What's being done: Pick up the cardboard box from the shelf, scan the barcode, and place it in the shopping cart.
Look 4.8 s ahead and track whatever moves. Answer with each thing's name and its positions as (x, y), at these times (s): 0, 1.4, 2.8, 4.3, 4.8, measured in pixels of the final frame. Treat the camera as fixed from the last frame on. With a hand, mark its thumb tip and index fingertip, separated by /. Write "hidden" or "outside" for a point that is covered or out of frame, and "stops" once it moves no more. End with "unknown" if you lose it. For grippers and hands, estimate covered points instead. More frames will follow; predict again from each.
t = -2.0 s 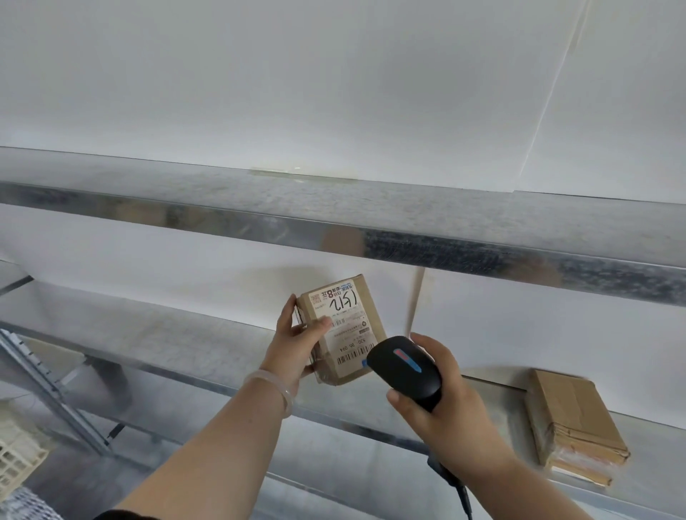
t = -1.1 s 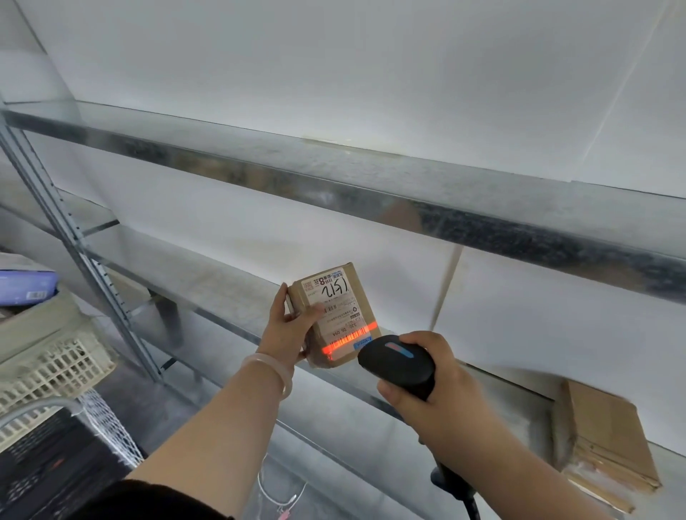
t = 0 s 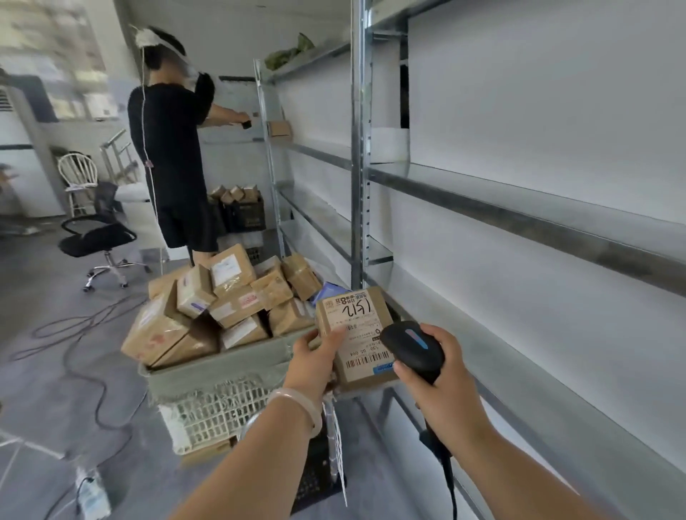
black handheld barcode scanner: (415, 352) (288, 227) (385, 251) hidden hidden
cardboard box with label marked 1512: (358, 338) (264, 242) (265, 253) stops
left hand: (344, 329)/(327, 332) (261, 235)/(253, 237) (361, 251)/(351, 221) unknown
right hand: (395, 367)/(417, 330) (277, 232)/(290, 216) (373, 258)/(390, 239) unknown

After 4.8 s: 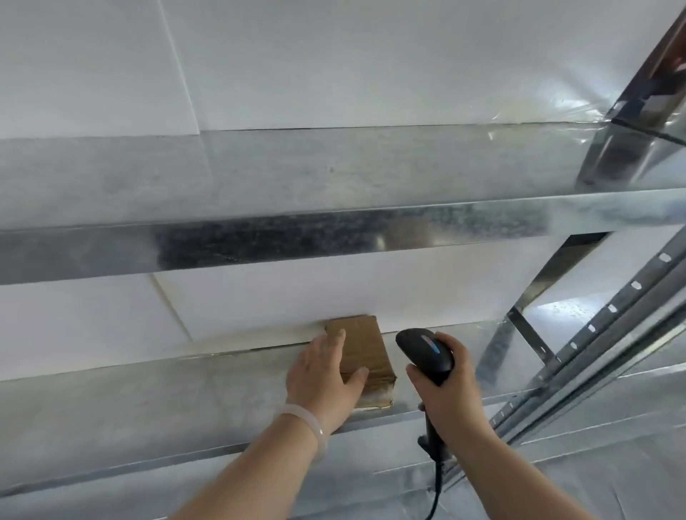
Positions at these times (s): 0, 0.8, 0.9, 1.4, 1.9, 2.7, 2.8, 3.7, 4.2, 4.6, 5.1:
black handheld barcode scanner: (428, 356) (389, 333) (374, 335) (233, 419) (183, 449) outside outside hidden hidden hidden hidden
taped cardboard box with label marked 5686: (361, 359) (326, 357) (309, 356) (185, 432) (142, 459) outside outside outside hidden hidden hidden
left hand: (364, 362)/(340, 322) (329, 376)/(313, 338) (306, 379)/(287, 339) (202, 437)/(167, 408) (89, 505)/(79, 453) outside outside unknown
right hand: (409, 368)/(431, 337) (371, 345)/(390, 312) (359, 345)/(379, 310) (215, 452)/(232, 385) (161, 481)/(182, 408) outside outside unknown

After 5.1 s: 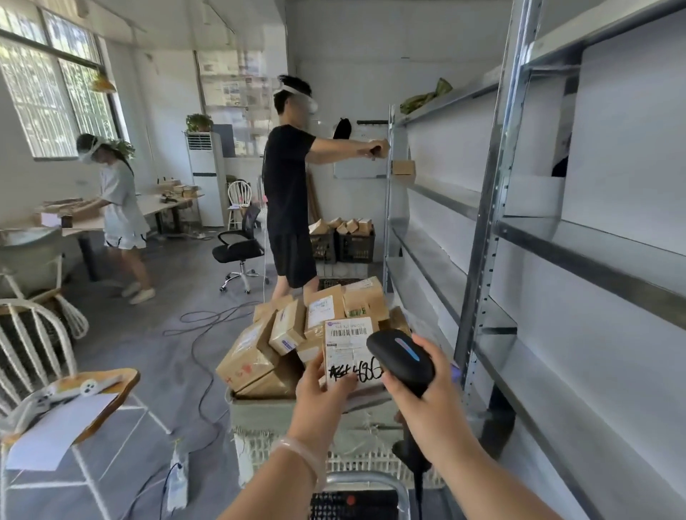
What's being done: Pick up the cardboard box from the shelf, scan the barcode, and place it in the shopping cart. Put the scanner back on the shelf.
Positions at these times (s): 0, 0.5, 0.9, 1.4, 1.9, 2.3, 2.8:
black handheld barcode scanner: (403, 361) (337, 294) (326, 275) (325, 282) (341, 301) (411, 363) outside
taped cardboard box with label marked 5686: (353, 355) (308, 300) (302, 289) (305, 294) (308, 295) (308, 295) hidden
left hand: (356, 378)/(341, 352) (312, 308)/(291, 289) (309, 288)/(291, 286) (309, 296)/(290, 288) (315, 298)/(305, 270) (369, 351)/(384, 317) outside
right hand: (379, 375)/(407, 336) (323, 304)/(342, 277) (315, 283)/(329, 262) (315, 288)/(329, 268) (329, 309)/(349, 288) (395, 369)/(420, 350) outside

